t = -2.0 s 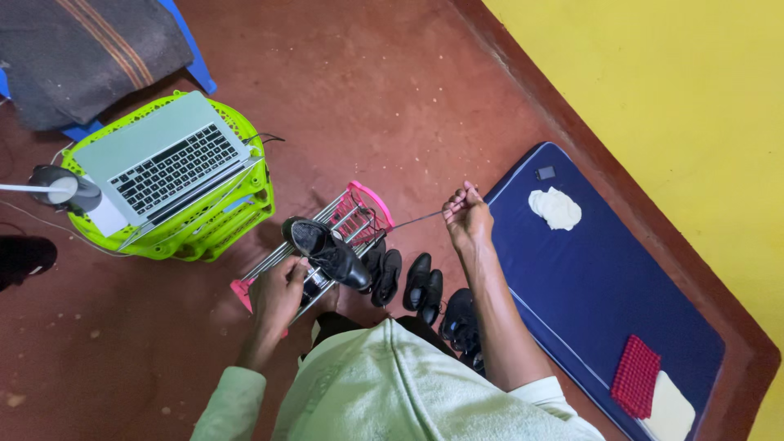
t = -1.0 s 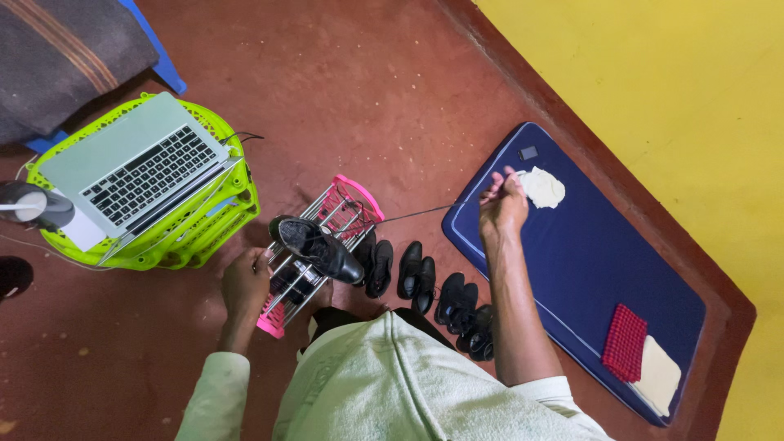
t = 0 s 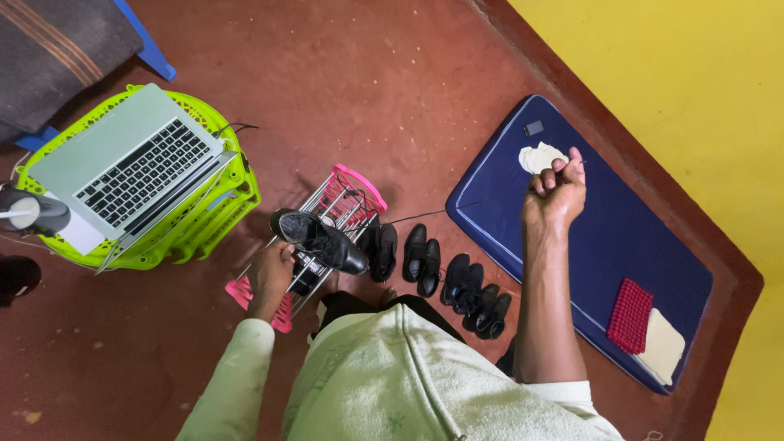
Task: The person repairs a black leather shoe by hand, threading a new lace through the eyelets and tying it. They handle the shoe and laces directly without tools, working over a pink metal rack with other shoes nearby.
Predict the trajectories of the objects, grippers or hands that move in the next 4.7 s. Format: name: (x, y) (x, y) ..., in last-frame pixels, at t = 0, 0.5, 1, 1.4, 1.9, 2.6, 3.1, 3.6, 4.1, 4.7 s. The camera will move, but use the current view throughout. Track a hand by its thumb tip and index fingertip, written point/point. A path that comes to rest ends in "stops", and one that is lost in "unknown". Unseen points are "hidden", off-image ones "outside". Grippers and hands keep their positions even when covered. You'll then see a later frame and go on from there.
black leather shoe: (321, 240) (324, 235) (329, 239) (322, 246) (326, 238) (315, 241) (316, 246) (311, 247) (318, 249) (311, 259)
black shoelace: (416, 216) (424, 214) (407, 230) (401, 237) (398, 225) (390, 236) (367, 238) (340, 254) (341, 257) (332, 272)
left hand: (291, 247)/(290, 248) (338, 250)/(339, 248) (326, 237)/(315, 227) (319, 241)/(309, 240) (313, 244)/(301, 252) (315, 249)/(303, 252) (317, 269)/(307, 270) (310, 260)/(303, 260) (324, 266)/(312, 266) (315, 282)/(323, 278)
right hand: (579, 163)/(574, 151) (489, 164)/(476, 159) (443, 191)/(430, 183) (443, 196)/(436, 200) (441, 199)/(435, 199) (442, 204)/(435, 206) (411, 210)/(402, 207) (373, 225)/(368, 222) (365, 230)/(359, 228) (334, 249)/(331, 248)

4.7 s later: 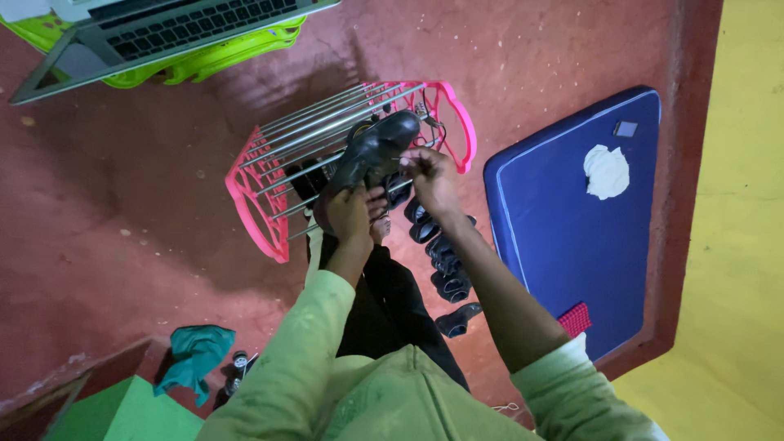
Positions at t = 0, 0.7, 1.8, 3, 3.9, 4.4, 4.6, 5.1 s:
black leather shoe: (369, 158) (362, 175) (359, 179) (366, 174) (373, 178) stops
black shoelace: (390, 184) (373, 184) (369, 189) (442, 184) (439, 221) (453, 193) (441, 184) (400, 219)
left hand: (359, 183)/(367, 183) (368, 193)/(368, 179) (369, 194)/(364, 185) (363, 198)/(369, 201) (374, 255)/(371, 252) (343, 247)/(341, 246) (350, 233)/(344, 236) (393, 214)/(382, 181)
right hand: (404, 162)/(402, 158) (374, 171)/(372, 167) (369, 177)/(366, 174) (489, 208)/(484, 178) (497, 244)/(493, 237) (498, 208)/(488, 211) (475, 210)/(469, 205) (419, 201)/(419, 199)

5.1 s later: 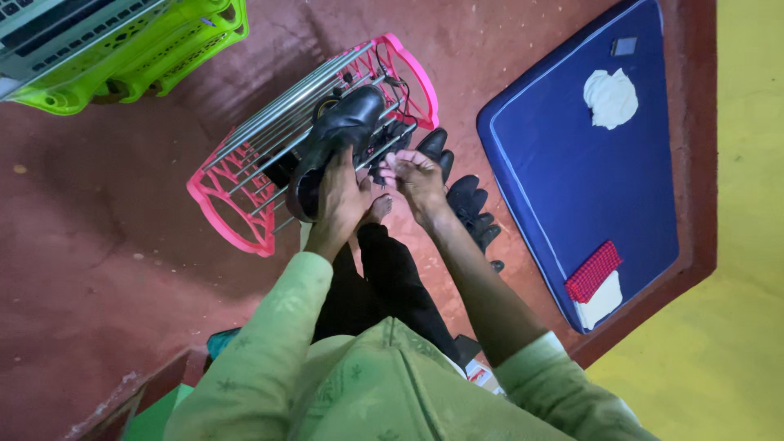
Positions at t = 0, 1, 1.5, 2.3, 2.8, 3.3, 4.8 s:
black leather shoe: (338, 140) (346, 134) (340, 137) (341, 132) (328, 135) (315, 138) (321, 141)
black shoelace: (377, 181) (362, 162) (361, 168) (364, 163) (339, 185) (322, 213) (315, 181)
left hand: (367, 178)/(349, 145) (352, 167)/(352, 140) (358, 172)/(353, 141) (360, 164)/(349, 155) (331, 183)/(332, 188) (310, 172)/(301, 176) (303, 186)/(308, 181)
right hand: (393, 159)/(394, 157) (367, 157)/(371, 156) (368, 161)/(360, 160) (368, 156)/(360, 163) (345, 199)/(342, 196) (321, 235)/(315, 222) (333, 199)/(322, 180)

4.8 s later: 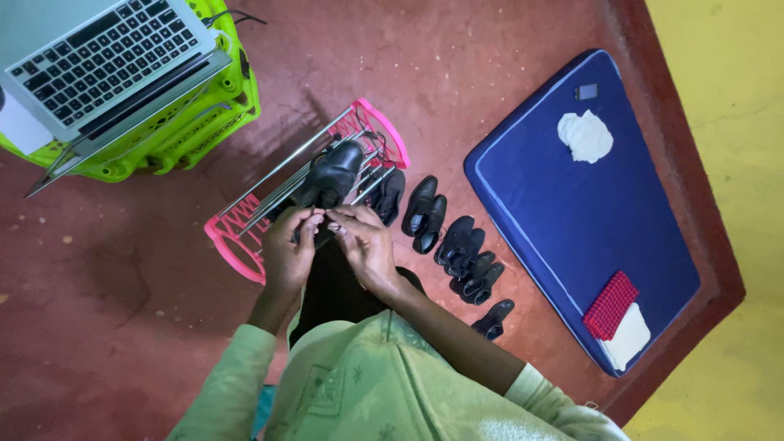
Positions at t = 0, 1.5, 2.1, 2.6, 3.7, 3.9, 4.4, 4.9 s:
black shoelace: (325, 213) (346, 191) (314, 226) (345, 200) (334, 222) (333, 220) (355, 176) (360, 173)
left hand: (314, 218)/(318, 214) (322, 213)/(311, 182) (325, 215)/(313, 192) (340, 216)/(307, 185) (340, 203)/(321, 184) (342, 207)/(322, 187) (333, 195)/(321, 184) (339, 185)/(334, 184)
right hand: (341, 229)/(331, 212) (354, 184)/(344, 186) (306, 253)/(295, 253) (353, 197)/(342, 200) (337, 240)/(333, 254) (337, 238)/(332, 249) (379, 155)/(368, 159) (385, 155)/(375, 150)

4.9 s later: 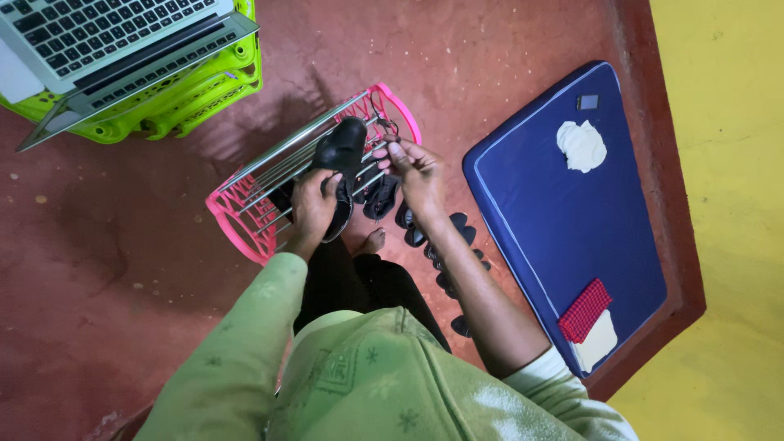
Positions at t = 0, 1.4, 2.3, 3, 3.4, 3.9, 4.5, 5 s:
black leather shoe: (337, 167) (336, 168) (336, 168) (330, 171) (331, 176) (327, 179) (326, 186) (333, 182)
black shoelace: (365, 163) (384, 173) (382, 156) (362, 174) (370, 158) (342, 190) (343, 201) (360, 187)
left hand: (340, 175)/(334, 173) (342, 224)/(344, 217) (353, 213)/(355, 214) (332, 192)/(348, 202) (327, 197)/(342, 217) (331, 201)/(340, 211) (338, 207)/(354, 220) (349, 202)/(357, 211)
right hand: (392, 146)/(381, 140) (434, 138)/(419, 135) (440, 123)/(432, 117) (365, 147)/(362, 145) (393, 116)/(389, 115) (342, 180)/(338, 177) (344, 191)/(334, 187) (361, 168)/(366, 171)

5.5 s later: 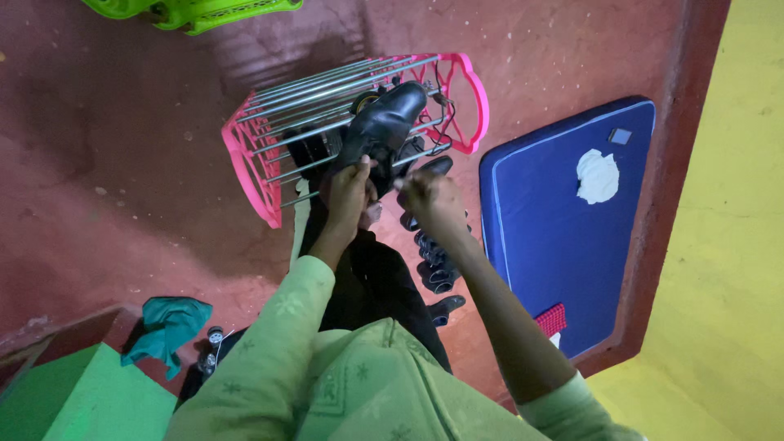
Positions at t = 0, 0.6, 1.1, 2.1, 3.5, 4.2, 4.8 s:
black leather shoe: (375, 135) (375, 137) (370, 141) (377, 131) (353, 129) stops
black shoelace: (390, 174) (379, 209) (367, 202) (393, 161) (377, 162) (368, 163) (368, 168)
left hand: (366, 161)/(376, 178) (356, 156)/(368, 158) (322, 201)/(325, 187) (389, 149)/(398, 139) (369, 175)/(365, 162) (363, 165)/(363, 156) (363, 167)/(356, 158)
right hand: (399, 185)/(405, 194) (379, 241)/(383, 249) (385, 231)/(379, 223) (393, 171)/(388, 165) (392, 170)/(386, 161) (382, 167)/(378, 158) (373, 175)/(379, 180)

